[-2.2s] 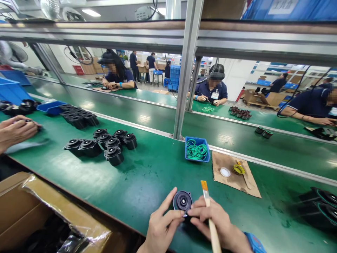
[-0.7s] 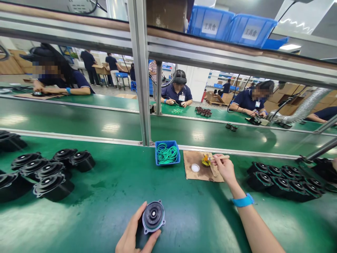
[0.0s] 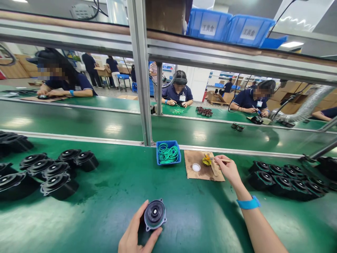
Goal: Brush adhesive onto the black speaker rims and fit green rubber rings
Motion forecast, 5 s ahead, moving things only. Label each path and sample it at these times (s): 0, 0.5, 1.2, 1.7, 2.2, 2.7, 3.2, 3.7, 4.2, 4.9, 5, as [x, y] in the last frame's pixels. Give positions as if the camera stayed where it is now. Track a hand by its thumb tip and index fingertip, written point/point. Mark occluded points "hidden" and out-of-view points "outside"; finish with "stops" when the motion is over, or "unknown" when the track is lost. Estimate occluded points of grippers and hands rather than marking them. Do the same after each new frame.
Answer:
wooden-handled brush: [221, 160] [220, 161] [224, 160] [224, 156] [180, 199] [179, 198] [177, 188] [180, 189] [176, 198] [170, 217] [169, 221]
round black speaker housing: [155, 214] [155, 214] [155, 214] [155, 215] [156, 215] [156, 215] [156, 217] [155, 226] [155, 229] stops
left hand: [155, 225]/[147, 204] [154, 225]/[147, 204] [154, 223]/[146, 203] [156, 224]/[147, 204] [157, 227]/[148, 204] [158, 226]/[148, 205] [158, 228]/[149, 206] [159, 231]/[148, 213] [157, 232]/[149, 218] [148, 234]/[153, 216] [147, 234]/[153, 215]
right hand: [214, 157]/[214, 161] [217, 159]/[218, 162] [223, 153]/[220, 158] [226, 152]/[222, 156] [181, 187]/[181, 197] [178, 190]/[179, 198] [173, 182]/[175, 189] [174, 181]/[180, 194] [171, 192]/[176, 206] [156, 231]/[164, 228] [155, 239]/[164, 232]

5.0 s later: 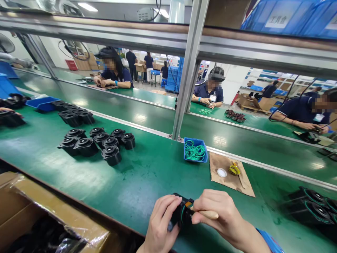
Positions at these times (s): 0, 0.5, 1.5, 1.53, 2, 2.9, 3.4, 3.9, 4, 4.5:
wooden-handled brush: [203, 212] [196, 234] [218, 193] [212, 193] [216, 176] [239, 155] [196, 152] [213, 146] [211, 151] [189, 183]
round black speaker housing: [181, 212] [182, 212] [181, 207] [181, 207] [203, 189] [272, 176] stops
round black speaker housing: [112, 155] [112, 155] [112, 155] [112, 155] [112, 155] [112, 155] [116, 155] [171, 197] [172, 199] [171, 200]
green rubber ring: hidden hidden hidden hidden hidden hidden hidden [200, 152] [194, 156] [171, 198]
left hand: [172, 215]/[181, 201] [174, 215]/[180, 196] [179, 218]/[176, 189] [179, 218]/[175, 187] [175, 213]/[169, 185] [170, 207]/[169, 181] [121, 156]/[109, 149] [173, 206]/[168, 183] [175, 210]/[169, 184] [176, 213]/[170, 188]
right hand: [193, 220]/[196, 219] [190, 249]/[196, 246] [208, 204]/[210, 205] [199, 210]/[205, 206] [202, 195]/[210, 184] [225, 157]/[230, 160] [190, 158]/[189, 159] [202, 147]/[201, 149] [198, 154]/[197, 155] [176, 200]/[176, 188]

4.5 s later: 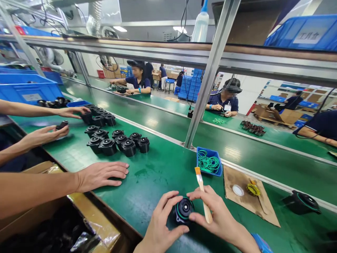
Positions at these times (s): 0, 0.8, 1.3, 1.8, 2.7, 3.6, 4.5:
wooden-handled brush: [203, 195] [207, 220] [212, 197] [223, 203] [213, 197] [212, 206] [209, 209]
round black speaker housing: [183, 211] [185, 208] [184, 210] [183, 211] [184, 210] [185, 219] [186, 219]
green rubber ring: [184, 209] [185, 211] [184, 210] [184, 212] [184, 211] [186, 221] [187, 221]
left hand: [188, 226]/[182, 198] [176, 221]/[184, 216] [182, 221]/[176, 194] [184, 224]/[178, 201] [184, 225]/[178, 202] [177, 219]/[181, 212] [175, 220]/[184, 213]
right hand: [189, 212]/[190, 199] [201, 229]/[190, 219] [219, 207]/[203, 195] [224, 195]/[217, 206] [210, 191]/[206, 205] [207, 198]/[207, 225] [203, 202]/[205, 224]

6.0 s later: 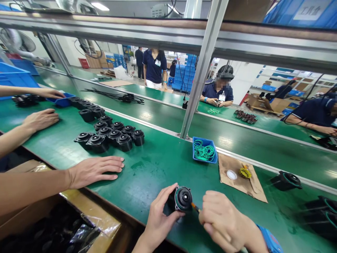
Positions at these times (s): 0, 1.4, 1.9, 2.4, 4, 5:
wooden-handled brush: [211, 225] [328, 193] hidden hidden [203, 192] hidden
round black speaker housing: [181, 199] [292, 196] hidden hidden [305, 195] [305, 195]
round black speaker housing: [138, 137] [138, 137] [138, 137] [138, 139] [187, 198] [185, 196]
green rubber ring: [182, 199] hidden hidden hidden [310, 193] [310, 193]
right hand: [210, 226]/[206, 232] [289, 185]/[302, 189] unknown

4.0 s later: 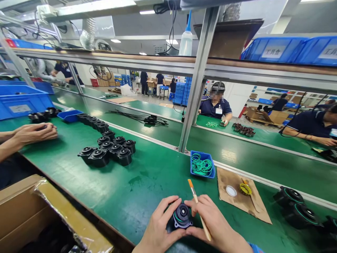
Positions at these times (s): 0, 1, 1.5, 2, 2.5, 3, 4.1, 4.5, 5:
wooden-handled brush: [199, 209] hidden hidden [225, 197] [210, 208] [210, 206] [214, 211] [211, 220] [212, 221]
round black speaker housing: [182, 215] [183, 215] [183, 214] [182, 217] [181, 215] [182, 215] [183, 222] [185, 224] [186, 224]
green rubber ring: [182, 216] [184, 214] [185, 214] [184, 216] [182, 214] [183, 214] [185, 224] [187, 227] [188, 227]

